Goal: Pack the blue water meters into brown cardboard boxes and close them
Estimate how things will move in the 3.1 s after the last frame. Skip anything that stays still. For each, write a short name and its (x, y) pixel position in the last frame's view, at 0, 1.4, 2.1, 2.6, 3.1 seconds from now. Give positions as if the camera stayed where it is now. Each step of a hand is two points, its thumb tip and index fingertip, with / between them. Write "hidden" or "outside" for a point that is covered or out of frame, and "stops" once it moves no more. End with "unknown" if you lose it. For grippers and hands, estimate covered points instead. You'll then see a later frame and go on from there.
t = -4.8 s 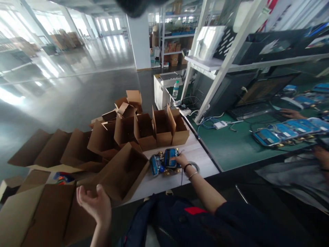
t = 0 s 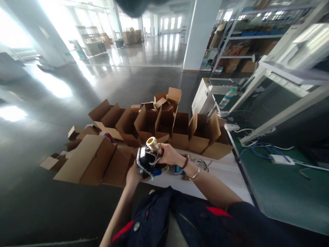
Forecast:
brown cardboard box: hidden (155, 161) (154, 162) (154, 163) (156, 168)
blue water meter: (149, 158) (158, 163) (158, 163) hidden hidden
left hand: (141, 168)/(140, 161) (146, 159)/(135, 154) (143, 160)/(130, 157) (139, 163)/(140, 159) (156, 186)/(151, 161)
right hand: (154, 162)/(152, 152) (171, 150)/(171, 143) (172, 157)/(167, 149) (165, 165)/(164, 152) (170, 175)/(155, 157)

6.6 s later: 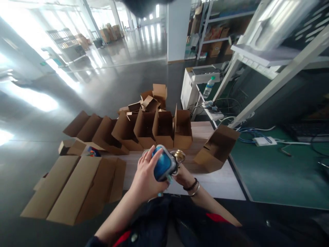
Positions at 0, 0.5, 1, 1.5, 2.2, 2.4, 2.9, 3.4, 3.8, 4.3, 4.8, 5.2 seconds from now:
brown cardboard box: (217, 149) (217, 149) (217, 149) (217, 149) (217, 149) (217, 149) (219, 139) (174, 155) (162, 166) (160, 169) (161, 171) (161, 178)
blue water meter: (163, 163) (166, 187) (191, 153) (241, 140) outside (326, 209) (258, 169) (188, 167) (154, 173) (153, 176) (162, 175) hidden
left hand: (164, 181)/(162, 150) outside/(173, 204) (146, 156)/(151, 145) (182, 166)/(185, 157) (273, 166)/(269, 169) (274, 166)/(270, 171) (212, 138)/(208, 133) (169, 145)/(170, 146) (144, 156)/(145, 155) (141, 161)/(143, 158) (149, 165)/(140, 159) (141, 173)/(147, 174)

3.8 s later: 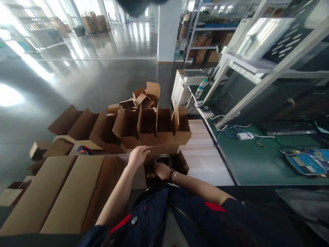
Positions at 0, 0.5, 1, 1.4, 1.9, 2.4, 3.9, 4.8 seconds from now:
brown cardboard box: (167, 161) (164, 165) (164, 167) (165, 173) (166, 176) (165, 173) (83, 175) (83, 175)
blue water meter: (157, 170) (155, 173) (165, 171) hidden hidden hidden hidden hidden
brown cardboard box: (181, 126) (181, 126) (181, 126) (181, 126) (181, 126) (181, 126) (181, 126) (169, 162)
left hand: (149, 153)/(150, 152) (145, 159)/(145, 155) (151, 163)/(141, 157) (144, 171)/(150, 171) (163, 187)/(161, 169) (164, 189)/(161, 172) unknown
right hand: (157, 176)/(157, 176) (155, 168)/(155, 170) unknown

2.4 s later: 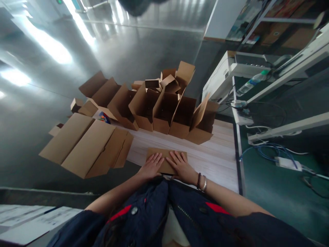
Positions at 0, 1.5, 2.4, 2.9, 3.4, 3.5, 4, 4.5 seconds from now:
brown cardboard box: (166, 162) (97, 135) stops
brown cardboard box: (203, 122) (203, 122) (174, 153) hidden hidden hidden (157, 136) (157, 136)
blue water meter: hidden (318, 199) (318, 199) (318, 199) (310, 196) (302, 195) (251, 182) (258, 180)
blue water meter: hidden (213, 159) (213, 159) (213, 159) (217, 159) (218, 160) (199, 156) (189, 149)
blue water meter: hidden (245, 168) (245, 168) (245, 168) (230, 163) (231, 164) (222, 157) (214, 151)
blue water meter: hidden (278, 180) (278, 180) (278, 180) (257, 171) (257, 171) (245, 162) (233, 157)
right hand: (172, 178)/(166, 158) (139, 134)/(140, 128) (210, 167)/(205, 160) (281, 168)/(278, 162) outside outside (270, 187)/(273, 190) (292, 186)/(288, 187)

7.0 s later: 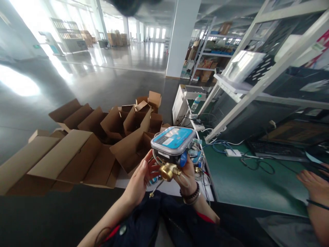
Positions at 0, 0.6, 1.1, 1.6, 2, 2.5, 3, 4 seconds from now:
brown cardboard box: (131, 151) (131, 151) (126, 159) (123, 153) (132, 151) (134, 151) (138, 153) (138, 157)
blue water meter: (173, 145) (176, 141) (144, 137) (123, 161) (126, 161) (133, 164) (140, 156) hidden
left hand: (145, 159)/(153, 149) (129, 154)/(124, 147) (119, 166)/(113, 157) (121, 164)/(115, 157) (121, 164)/(116, 158) (122, 163)/(117, 159) (130, 158)/(115, 158) (138, 164)/(135, 153)
right hand: (180, 148)/(168, 147) (183, 145)/(172, 147) (154, 142)/(157, 132) (127, 162)/(120, 157) (129, 156)/(123, 156) (133, 162)/(125, 162) (149, 143)/(147, 141) (147, 158)/(134, 151)

